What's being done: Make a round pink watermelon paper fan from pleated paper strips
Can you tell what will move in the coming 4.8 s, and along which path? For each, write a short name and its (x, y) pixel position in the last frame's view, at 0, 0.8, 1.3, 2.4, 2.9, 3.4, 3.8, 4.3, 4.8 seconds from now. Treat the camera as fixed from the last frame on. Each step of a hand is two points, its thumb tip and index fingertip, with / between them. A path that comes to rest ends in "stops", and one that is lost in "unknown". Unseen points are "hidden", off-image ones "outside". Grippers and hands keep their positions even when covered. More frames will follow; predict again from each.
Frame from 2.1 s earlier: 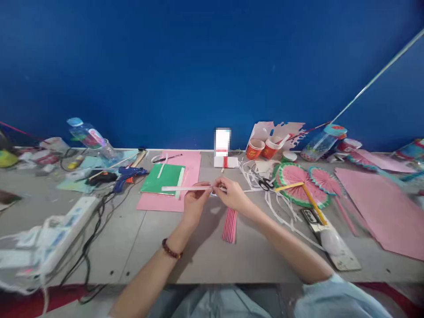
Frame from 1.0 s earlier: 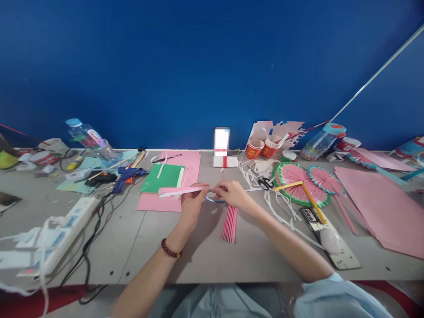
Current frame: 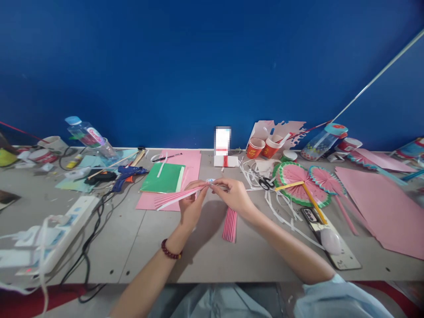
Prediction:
pink pleated paper strip with green ends: (183, 194) (185, 200) (187, 207) (189, 199) (194, 193) (196, 191) (196, 189) (211, 185) (220, 191)
thin roll of white double-sided tape: (212, 183) (213, 184) (214, 182) (233, 163) (225, 177) stops
left hand: (207, 187)/(207, 184) (209, 190)/(209, 188) (209, 192)/(209, 190) (213, 191)/(211, 189) (215, 195)/(214, 191) (217, 192)/(215, 190) (212, 189)/(210, 185) (196, 182)/(202, 178) (207, 187)/(213, 185)
right hand: (213, 186)/(210, 186) (216, 189)/(213, 190) (215, 190)/(214, 191) (235, 167)/(234, 168) (224, 181)/(223, 182) (223, 177)/(219, 178) (219, 190)/(217, 191) (232, 187)/(230, 188) (213, 193)/(208, 191)

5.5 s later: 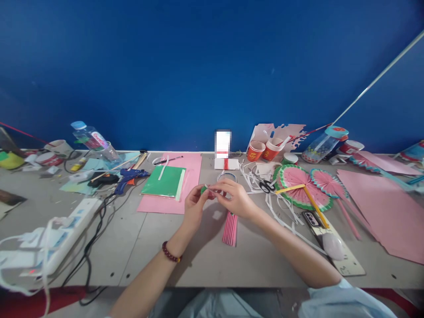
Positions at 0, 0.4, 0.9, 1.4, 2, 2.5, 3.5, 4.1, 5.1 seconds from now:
pink pleated paper strip with green ends: (221, 194) (222, 195) (224, 195) (226, 196) (230, 208) (227, 199) stops
right hand: (216, 193)/(208, 189) (215, 192)/(211, 192) (216, 191)/(211, 189) (214, 191)/(213, 190) (216, 192)/(215, 195) (218, 190)/(215, 193) (217, 192)/(212, 196) (217, 193)/(214, 196) (217, 190)/(212, 193)

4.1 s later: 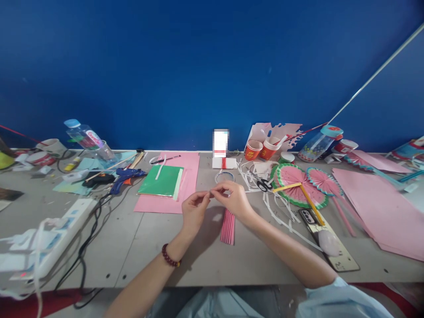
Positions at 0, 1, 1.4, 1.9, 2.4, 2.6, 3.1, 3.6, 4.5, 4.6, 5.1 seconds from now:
pink pleated paper strip with green ends: (227, 196) (226, 196) (226, 195) (225, 197) (226, 197) (225, 197) (222, 187) (211, 177) stops
left hand: (210, 195)/(209, 194) (208, 193)/(209, 192) (209, 193)/(209, 193) (211, 195)/(211, 194) (211, 195)/(210, 194) (210, 194)/(209, 193) (204, 190)/(203, 190) (189, 180)/(188, 182) (186, 180)/(185, 180) (187, 180)/(186, 181) (190, 181)/(189, 182)
right hand: (214, 192)/(211, 195) (214, 189)/(210, 192) (215, 191)/(212, 191) (216, 193)/(213, 195) (216, 193)/(212, 195) (217, 193)/(214, 195) (223, 184)/(223, 185) (244, 167)/(245, 167) (228, 183)/(224, 180) (222, 184)/(219, 179) (220, 179)/(220, 178)

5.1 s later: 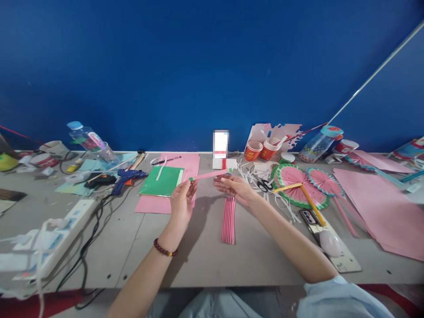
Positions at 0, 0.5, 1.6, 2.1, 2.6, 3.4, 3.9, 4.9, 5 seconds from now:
pink pleated paper strip with green ends: (211, 175) (216, 173) (224, 197) (215, 206) (216, 207) (218, 216) (218, 216) (213, 211) (212, 210)
left hand: (190, 181)/(189, 183) (197, 184)/(195, 186) (206, 194)/(208, 199) (206, 192)/(205, 189) (204, 190)/(205, 193) (213, 195)/(212, 201) (213, 195)/(213, 199) (210, 194)/(208, 190) (210, 194)/(207, 191)
right hand: (220, 179)/(220, 178) (226, 173)/(227, 174) (222, 185)/(223, 186) (213, 198)/(215, 199) (215, 194)/(214, 186) stops

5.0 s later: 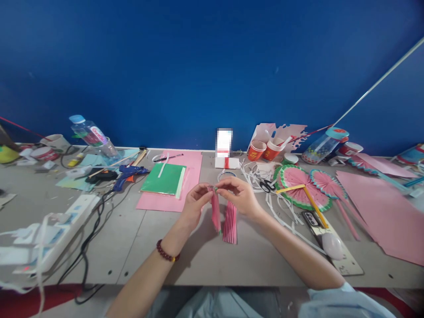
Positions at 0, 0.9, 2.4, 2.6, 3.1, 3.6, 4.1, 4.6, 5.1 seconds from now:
pink pleated paper strip with green ends: (215, 209) (213, 211) (214, 215) (213, 216) (213, 221) (212, 224) (211, 221) stops
right hand: (218, 191)/(216, 187) (218, 192)/(218, 191) (216, 192)/(215, 191) (217, 193)/(217, 192) (218, 194)/(216, 194) (219, 199)/(214, 194) (219, 202)/(213, 196) (220, 192)/(217, 194) (215, 192)/(214, 193)

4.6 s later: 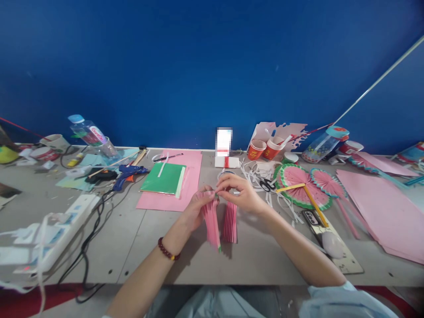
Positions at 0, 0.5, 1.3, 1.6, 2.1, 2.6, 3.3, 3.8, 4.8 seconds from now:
pink pleated paper strip with green ends: (211, 219) (211, 219) (200, 204) (208, 201) (217, 191) (224, 209) (216, 212) (214, 208) (209, 198)
pink pleated paper strip with green ends: (231, 221) (231, 221) (231, 221) (231, 221) (231, 221) (231, 221) (231, 221) (231, 221) (236, 200)
left hand: (215, 196)/(209, 195) (217, 197)/(215, 195) (185, 174)/(188, 185) (196, 178)/(198, 186) (201, 182)/(200, 176) (206, 233)/(222, 197) (218, 206)/(217, 203) (216, 207)/(216, 203) (213, 194)/(208, 192)
right hand: (220, 192)/(217, 193) (215, 192)/(214, 192) (211, 214)/(208, 210) (222, 210)/(222, 204) (235, 193)/(234, 192) (241, 188)/(241, 187) (225, 185)/(223, 186) (223, 176)/(217, 179) (237, 191)/(233, 184)

